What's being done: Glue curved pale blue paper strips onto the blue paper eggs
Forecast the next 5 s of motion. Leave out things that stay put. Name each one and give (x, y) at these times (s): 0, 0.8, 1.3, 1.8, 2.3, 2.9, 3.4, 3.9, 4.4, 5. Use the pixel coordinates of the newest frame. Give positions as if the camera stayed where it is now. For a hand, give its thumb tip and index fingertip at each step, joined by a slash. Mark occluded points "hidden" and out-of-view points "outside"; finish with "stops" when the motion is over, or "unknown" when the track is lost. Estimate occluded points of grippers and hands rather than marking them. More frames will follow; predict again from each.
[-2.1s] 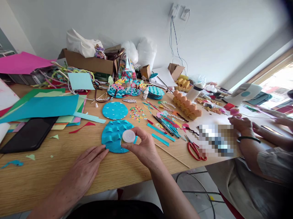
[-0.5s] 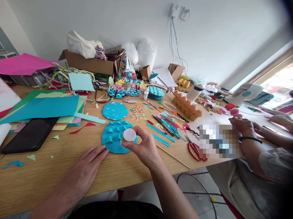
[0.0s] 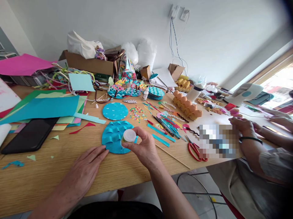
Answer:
glue bottle with yellow label: (128, 138) (128, 140) (128, 140) (132, 139) (141, 136) stops
right hand: (121, 142)/(127, 139) (121, 143)/(126, 140) (121, 144)/(127, 140) (124, 144)/(130, 139) (134, 141)/(141, 136) (134, 141)/(141, 137) (134, 139)/(140, 139) (133, 139)/(139, 138) stops

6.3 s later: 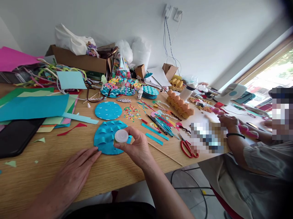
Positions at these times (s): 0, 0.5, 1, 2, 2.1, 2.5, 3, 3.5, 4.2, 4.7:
glue bottle with yellow label: (120, 139) (121, 137) (110, 139) (143, 132) (140, 133) (136, 134) (135, 133) (142, 128) (147, 129) (134, 142)
left hand: (85, 165)/(102, 153) (87, 164)/(101, 153) (87, 164)/(101, 152) (89, 166)/(101, 152) (89, 166)/(102, 152) (89, 166)/(102, 151) (90, 165)/(103, 151) (89, 164)/(103, 150) (89, 172)/(98, 159) (137, 148)/(134, 136)
right hand: (113, 143)/(120, 138) (115, 142)/(121, 136) (104, 144)/(110, 137) (138, 136)/(142, 130) (134, 138)/(139, 132) (129, 138)/(134, 132) (128, 137)/(133, 133) (140, 131)/(144, 126) (154, 127)/(154, 127) (143, 146)/(145, 142)

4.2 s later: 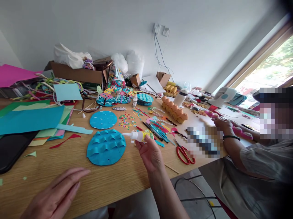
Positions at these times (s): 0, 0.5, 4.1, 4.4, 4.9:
glue bottle with yellow label: (140, 136) (126, 152) (145, 105) stops
long blue paper strip: (157, 142) (157, 142) (142, 133) (116, 159) (114, 162)
left hand: (79, 186)/(90, 171) (128, 157)/(126, 144) (101, 156)/(102, 145) (105, 157)/(106, 149) (99, 157)/(100, 157)
right hand: (145, 135)/(146, 135) (134, 155)/(137, 150) (153, 142)/(155, 143) (137, 165)/(140, 161) (131, 163)/(134, 161)

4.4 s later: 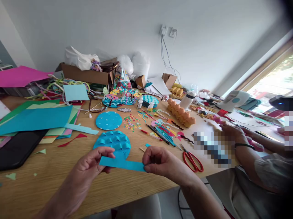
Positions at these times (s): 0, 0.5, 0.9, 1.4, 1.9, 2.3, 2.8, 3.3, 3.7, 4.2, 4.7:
long blue paper strip: (123, 164) (122, 166) (131, 159) (124, 154) (130, 154) (123, 155) (120, 154) stops
left hand: (111, 160)/(113, 151) (105, 159)/(106, 159) (107, 154)/(106, 152) (101, 161)/(99, 159) (108, 165)/(107, 161) (83, 173)/(90, 169) (87, 175)/(104, 168) (91, 174)/(105, 167) (92, 173)/(105, 166) (91, 174)/(105, 166) (97, 168)/(106, 163)
right hand: (143, 170)/(146, 166) (137, 167)/(140, 165) (134, 161)/(131, 158) (135, 151)/(128, 152) (134, 160)/(129, 155) (126, 156)/(122, 153) (123, 156)/(117, 154) (123, 156)/(117, 154) (123, 155)/(117, 154) (123, 156)/(117, 155) (122, 159)/(119, 154)

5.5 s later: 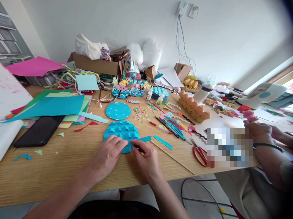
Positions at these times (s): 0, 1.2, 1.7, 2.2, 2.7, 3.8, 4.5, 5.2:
left hand: (121, 147)/(128, 146) (122, 148)/(126, 150) (119, 149)/(126, 149) (116, 143)/(124, 144) (118, 147)/(124, 150) stops
right hand: (134, 147)/(129, 142) (137, 144)/(132, 141) (137, 144)/(132, 141) (137, 144)/(132, 141) (136, 144)/(132, 141) (144, 143)/(138, 141) (140, 145)/(137, 148) (139, 147)/(136, 150)

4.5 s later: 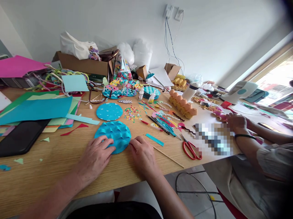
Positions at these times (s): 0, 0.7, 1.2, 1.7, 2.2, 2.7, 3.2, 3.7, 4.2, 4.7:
right hand: (132, 144)/(129, 148) (131, 146)/(128, 149) (129, 149)/(129, 150) (129, 149)/(130, 150) (129, 150)/(129, 150) (128, 150)/(128, 151) (133, 149)/(127, 149) (130, 150)/(126, 151) (132, 151)/(125, 151) (136, 142)/(132, 141)

